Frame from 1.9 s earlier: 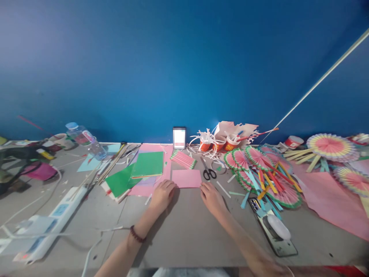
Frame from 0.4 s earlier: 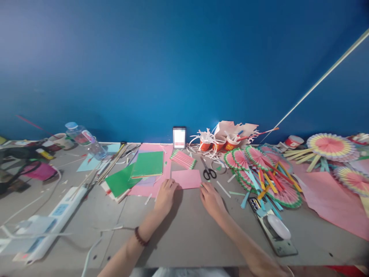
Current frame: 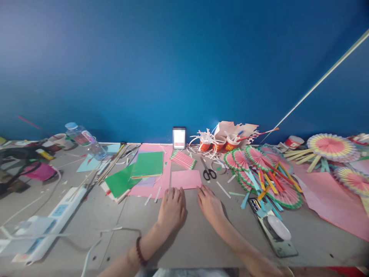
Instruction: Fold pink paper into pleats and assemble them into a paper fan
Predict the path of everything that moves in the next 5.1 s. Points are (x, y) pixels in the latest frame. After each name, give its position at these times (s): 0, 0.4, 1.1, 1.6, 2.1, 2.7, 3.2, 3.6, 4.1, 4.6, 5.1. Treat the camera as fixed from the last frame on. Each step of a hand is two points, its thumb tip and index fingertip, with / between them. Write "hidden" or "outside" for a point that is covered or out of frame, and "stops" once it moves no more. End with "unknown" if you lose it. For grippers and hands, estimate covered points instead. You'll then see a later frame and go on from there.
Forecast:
pink paper sheet with green edges: (186, 179) (186, 180) (186, 179) (186, 179) (186, 179) (187, 181) (184, 186) (182, 196) (185, 180) (185, 182) (191, 189)
left hand: (179, 203)/(183, 189) (182, 206)/(185, 189) (185, 205)/(185, 188) (183, 200)/(186, 188) (178, 189)/(180, 189) (180, 188)/(180, 186) (172, 178)/(172, 176) (175, 173)/(175, 172) (180, 181)/(182, 174) (189, 198)/(194, 193) (189, 208)/(196, 205)
right hand: (201, 196)/(197, 188) (201, 197)/(194, 190) (193, 200)/(191, 188) (193, 199)/(190, 187) (198, 188)/(196, 186) (202, 184)/(199, 185) (199, 185)/(196, 188) (197, 191)/(194, 192) (197, 187)/(198, 186) (194, 191)/(196, 183) (207, 184)/(202, 178)

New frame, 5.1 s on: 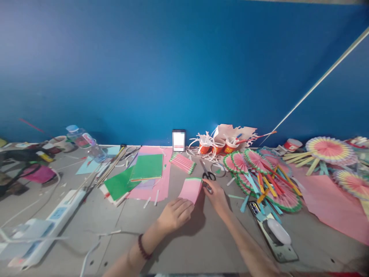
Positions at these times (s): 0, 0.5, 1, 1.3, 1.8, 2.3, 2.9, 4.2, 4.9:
pink paper sheet with green edges: (190, 192) (188, 190) (187, 181) stops
left hand: (188, 211)/(195, 208) (186, 208)/(191, 206) (173, 193)/(177, 192) (180, 194)/(185, 190) (181, 196)/(184, 195) (180, 191)/(183, 191) (175, 191)/(179, 192) (173, 198)/(176, 197) (176, 206)/(179, 192)
right hand: (207, 187)/(202, 180) (207, 185)/(204, 184) (202, 189)/(200, 192) (202, 190)/(198, 190) (202, 193)/(194, 192) (201, 187)/(196, 188) (201, 189)/(197, 191) (205, 195)/(199, 194) (201, 201)/(196, 190)

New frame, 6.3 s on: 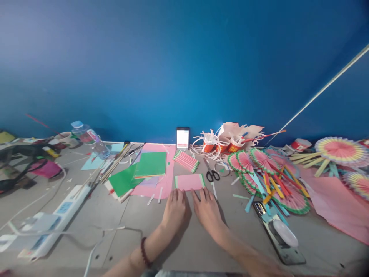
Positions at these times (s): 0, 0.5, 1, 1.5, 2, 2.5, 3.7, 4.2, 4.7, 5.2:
left hand: (182, 205)/(184, 191) (186, 208)/(185, 191) (183, 200)/(187, 194) (182, 190)/(184, 191) (180, 187)/(184, 189) (176, 184)/(180, 184) (185, 196)/(192, 192) (179, 189)/(183, 189) (176, 188)/(181, 188) (179, 185)/(182, 186)
right hand: (197, 201)/(192, 189) (197, 203)/(193, 190) (201, 196)/(196, 190) (202, 189)/(199, 188) (205, 186)/(203, 189) (206, 185)/(205, 189) (210, 186)/(205, 177) (207, 187)/(203, 189) (207, 189)/(202, 188) (206, 184)/(202, 183)

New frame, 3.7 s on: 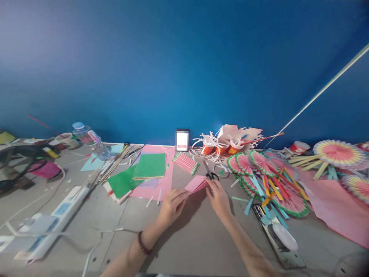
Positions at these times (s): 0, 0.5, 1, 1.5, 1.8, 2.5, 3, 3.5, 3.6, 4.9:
left hand: (184, 198)/(191, 194) (178, 190)/(182, 191) (175, 190)/(180, 190) (178, 187)/(181, 187) (177, 188)/(180, 188) (173, 191)/(177, 191) (174, 188)/(177, 191) (173, 190)/(176, 193) (173, 193)/(177, 195) (173, 192)/(180, 190)
right hand: (209, 188)/(204, 179) (206, 189)/(203, 191) (207, 191)/(201, 190) (205, 186)/(201, 185) (206, 188)/(200, 186) (207, 189)/(201, 189) (208, 189)/(202, 190) unknown

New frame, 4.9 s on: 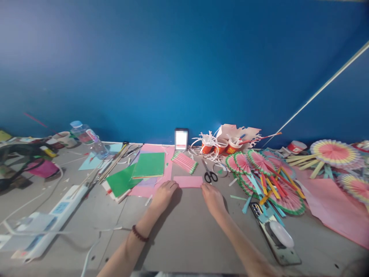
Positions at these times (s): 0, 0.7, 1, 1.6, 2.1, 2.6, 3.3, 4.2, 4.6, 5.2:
left hand: (172, 191)/(179, 189) (172, 190)/(179, 189) (172, 190)/(178, 189) (176, 199)/(179, 189) (180, 202)/(182, 191) (181, 203)/(183, 187) (184, 200)/(187, 185) (181, 198)/(183, 186) (177, 188)/(180, 188) (179, 187)/(181, 187)
right hand: (206, 190)/(201, 190) (207, 191)/(200, 188) (207, 192)/(200, 188) (203, 198)/(199, 187) (202, 198)/(198, 189) (198, 200)/(195, 188) (197, 198)/(193, 187) (201, 198)/(196, 188) (201, 193)/(197, 187) (201, 189)/(198, 189)

